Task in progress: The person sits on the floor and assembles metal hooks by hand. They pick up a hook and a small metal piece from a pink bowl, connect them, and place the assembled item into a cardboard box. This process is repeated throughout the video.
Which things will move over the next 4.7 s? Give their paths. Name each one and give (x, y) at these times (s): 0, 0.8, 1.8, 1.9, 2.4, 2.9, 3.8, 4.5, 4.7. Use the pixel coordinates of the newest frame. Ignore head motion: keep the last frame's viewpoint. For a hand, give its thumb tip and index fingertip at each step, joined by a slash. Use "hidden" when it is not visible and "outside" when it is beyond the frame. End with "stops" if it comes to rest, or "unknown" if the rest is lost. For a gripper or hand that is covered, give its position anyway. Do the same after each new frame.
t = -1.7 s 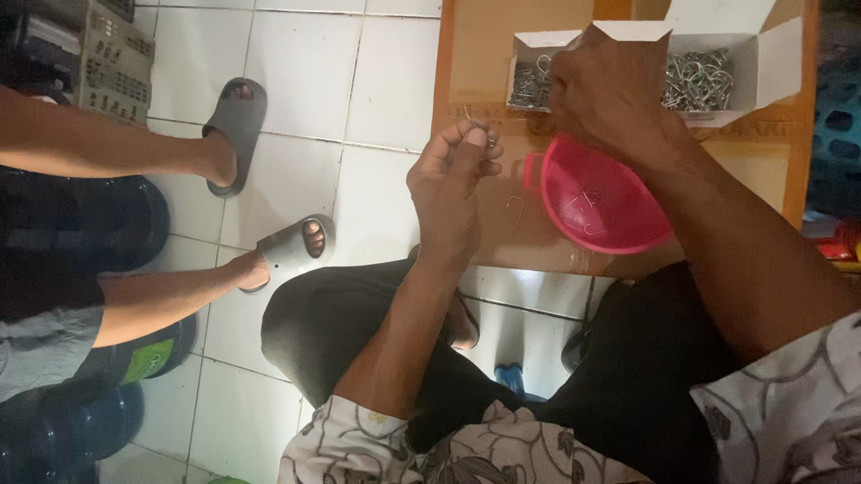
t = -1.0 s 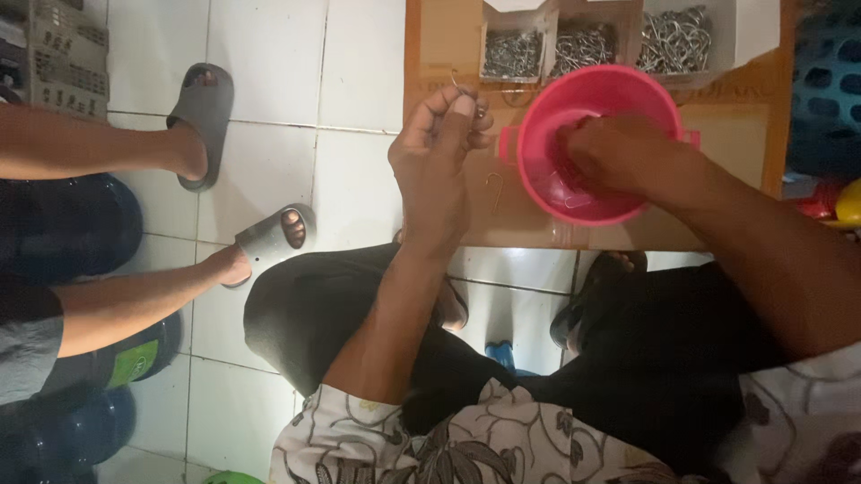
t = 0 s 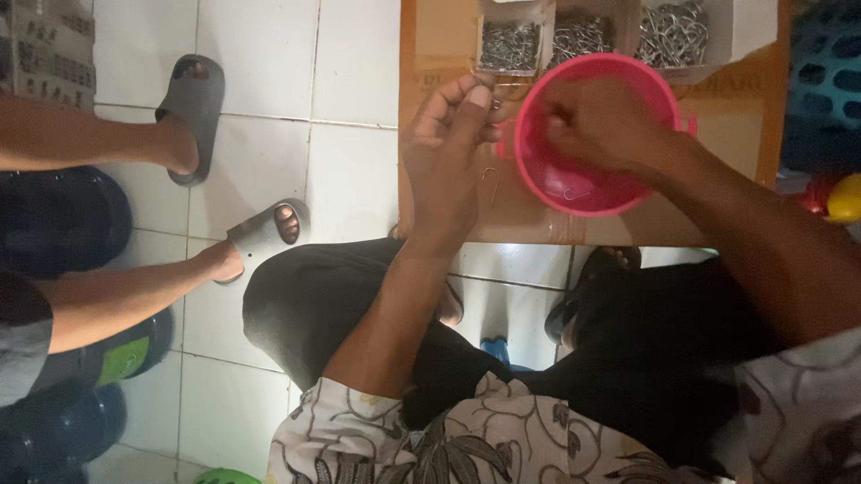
large silver fishing hook: (482, 79) (583, 118) (544, 97) (542, 95) (543, 92) (549, 92) (448, 35) (424, 29) (444, 30)
left hand: (480, 93)/(486, 78) (577, 134)/(586, 128) (542, 110)/(547, 102) (538, 109)/(546, 100) (537, 108)/(547, 100) (544, 106)/(556, 101) (450, 56)/(460, 47) (427, 53)/(438, 43) (446, 54)/(455, 41)
right hand: (554, 126)/(543, 128) (612, 92)/(614, 84) (614, 86)/(607, 83) (596, 124)/(581, 123) (575, 153)/(595, 182) (574, 119)/(587, 135) (560, 61)/(571, 84) (554, 91)/(559, 112) (561, 177)/(552, 167)

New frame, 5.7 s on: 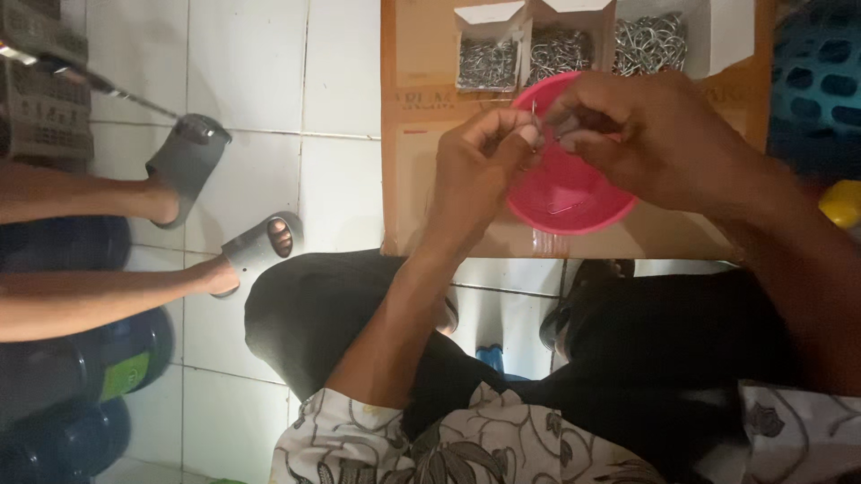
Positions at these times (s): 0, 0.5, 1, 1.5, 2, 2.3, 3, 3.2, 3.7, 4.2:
large silver fishing hook: (535, 117) (540, 113) (524, 99) (520, 99) (421, 62) (410, 66) (463, 76) (475, 85) stops
silver fishing hook: (554, 132) (551, 110) (539, 121) (535, 112) hidden hidden hidden hidden hidden hidden
left hand: (528, 133)/(539, 141) (536, 130)/(545, 134) (525, 119)/(525, 110) (519, 118)/(524, 112) (427, 78)/(433, 72) (415, 87)/(423, 77) (460, 90)/(466, 78) (472, 102)/(482, 89) stops
right hand: (569, 139)/(550, 127) (558, 112)/(560, 94) (547, 134)/(538, 135) (536, 116)/(529, 119) (551, 71)/(567, 97) (539, 60)/(542, 54) (565, 176)/(569, 178) (549, 179)/(558, 198) (577, 149)/(577, 153) (555, 162)/(563, 159)

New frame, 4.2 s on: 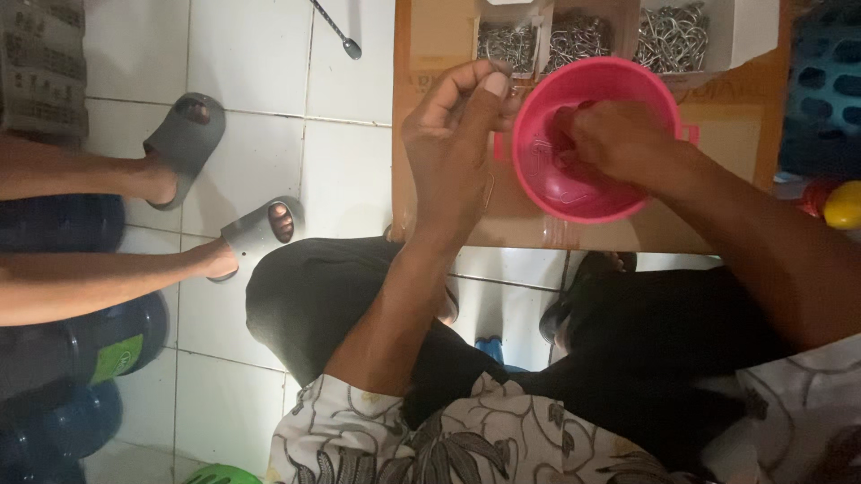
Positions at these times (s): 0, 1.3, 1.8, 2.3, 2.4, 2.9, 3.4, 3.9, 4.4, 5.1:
large silver fishing hook: (499, 66) (511, 70) (538, 86) (542, 82) (538, 81) (539, 84) (525, 83) (444, 40) (457, 42) (484, 60)
silver fishing hook: hidden hidden (571, 103) (561, 106) (559, 97) (556, 110) (541, 100) hidden hidden hidden
left hand: (495, 81)/(504, 72) (505, 87)/(514, 75) (534, 100)/(544, 95) (540, 99)/(547, 92) (536, 100)/(544, 89) (540, 101)/(549, 94) (525, 96)/(525, 89) (449, 63)/(459, 56) (461, 63)/(467, 53) (482, 74)/(493, 62)
right hand: (567, 152)/(575, 150) (555, 144)/(560, 148) (588, 88)/(580, 82) (586, 93)/(574, 87) (581, 96)/(574, 95) (563, 97)/(555, 100) (550, 97)/(541, 88) (545, 25)/(555, 50) (587, 157)/(572, 156) (586, 121)/(594, 138)

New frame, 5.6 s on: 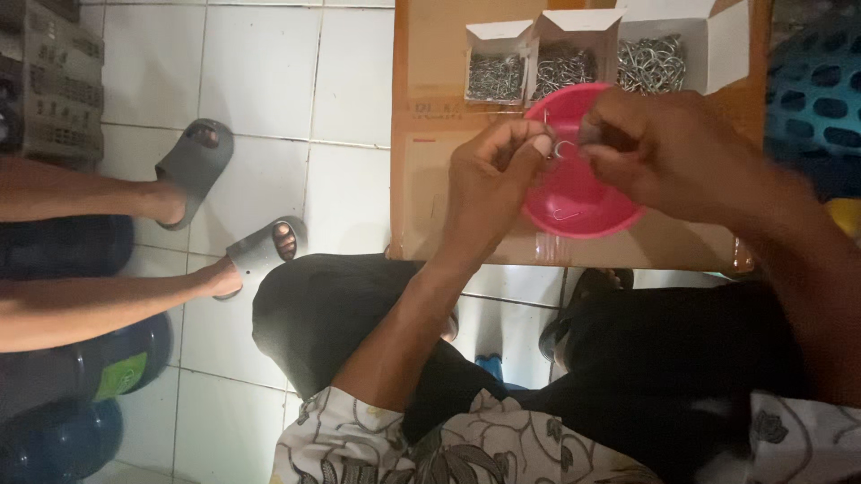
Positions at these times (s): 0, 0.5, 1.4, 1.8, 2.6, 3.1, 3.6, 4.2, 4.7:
large silver fishing hook: (546, 128) (540, 120) (559, 124) (555, 121) (533, 114) (452, 84) (443, 83) (476, 93) (500, 98)
silver fishing hook: (565, 147) (561, 136) (574, 156) (586, 126) (552, 132) hidden hidden hidden hidden
left hand: (542, 146)/(551, 144) (532, 132)/(541, 123) (552, 140)/(561, 133) (549, 136)/(553, 126) (536, 132)/(543, 127) (456, 99)/(462, 97) (445, 98)/(452, 91) (475, 108)/(485, 101) (496, 113)/(503, 104)
right hand: (597, 156)/(601, 152) (587, 135)/(585, 168) (592, 169)/(592, 179) (607, 137)/(610, 148) (563, 138)/(579, 150) (530, 76)/(549, 97) (551, 121)/(579, 130) (550, 164)/(540, 152) (561, 139)/(563, 129)

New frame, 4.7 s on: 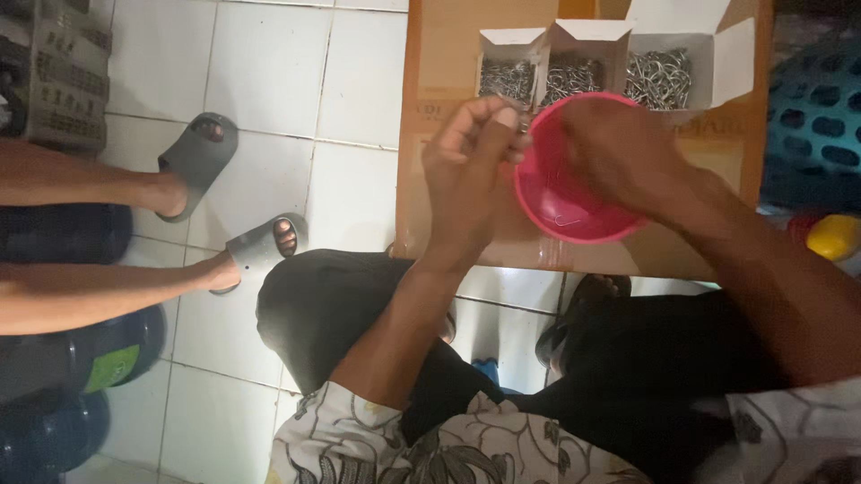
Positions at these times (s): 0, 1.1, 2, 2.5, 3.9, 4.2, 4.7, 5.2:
large silver fishing hook: (511, 102) (553, 111) (489, 90) (445, 79) (482, 91) (525, 106) (557, 125) (545, 122)
silver fishing hook: hidden (571, 133) (544, 93) (534, 77) hidden hidden hidden hidden
silver fishing hook: (568, 221) (568, 221) (568, 221) (568, 221) hidden (572, 114) (578, 141) (561, 138)
left hand: (507, 116)/(513, 108) (550, 127)/(560, 124) (487, 100)/(495, 97) (447, 94)/(452, 88) (483, 109)/(489, 99) (524, 121)/(534, 118) (558, 139)/(566, 136) (547, 138)/(557, 132)
right hand: (566, 146)/(568, 136) (587, 134)/(586, 138) (582, 113)/(577, 120) (531, 85)/(546, 85) (561, 177)/(563, 177) (592, 119)/(588, 97) (583, 144)/(582, 136) (571, 141)/(571, 140)

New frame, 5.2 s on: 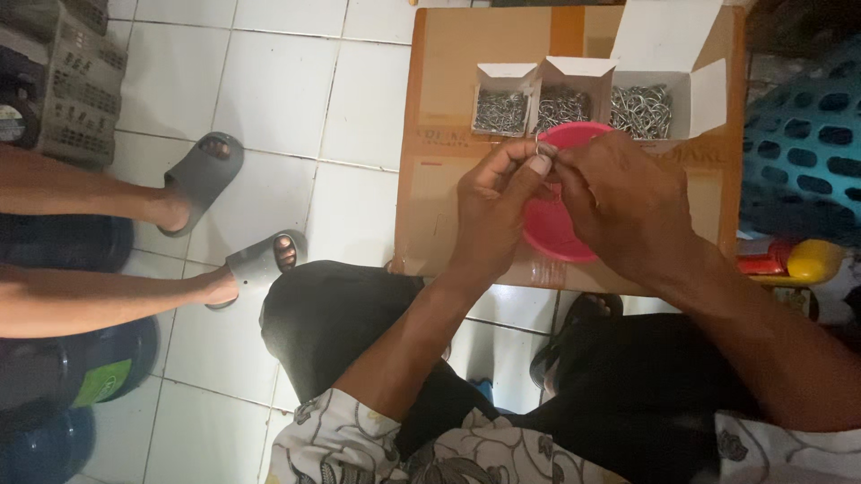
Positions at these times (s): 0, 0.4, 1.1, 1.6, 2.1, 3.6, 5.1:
large silver fishing hook: (540, 147) (542, 144) (533, 140) (529, 140) (508, 139) hidden hidden
silver fishing hook: (554, 161) (559, 166) (549, 165) (546, 164) (526, 157) hidden hidden
left hand: (541, 160)/(550, 156) (543, 158)/(552, 154) (533, 153)/(541, 157) (530, 152)/(537, 155) (512, 151)/(516, 141) (607, 195)/(622, 191) (538, 166)/(559, 147)
right hand: (564, 165)/(564, 163) (568, 168)/(557, 164) (566, 169)/(555, 175) (553, 178)/(551, 175) (545, 166)/(543, 152) outside (577, 156)/(566, 176)

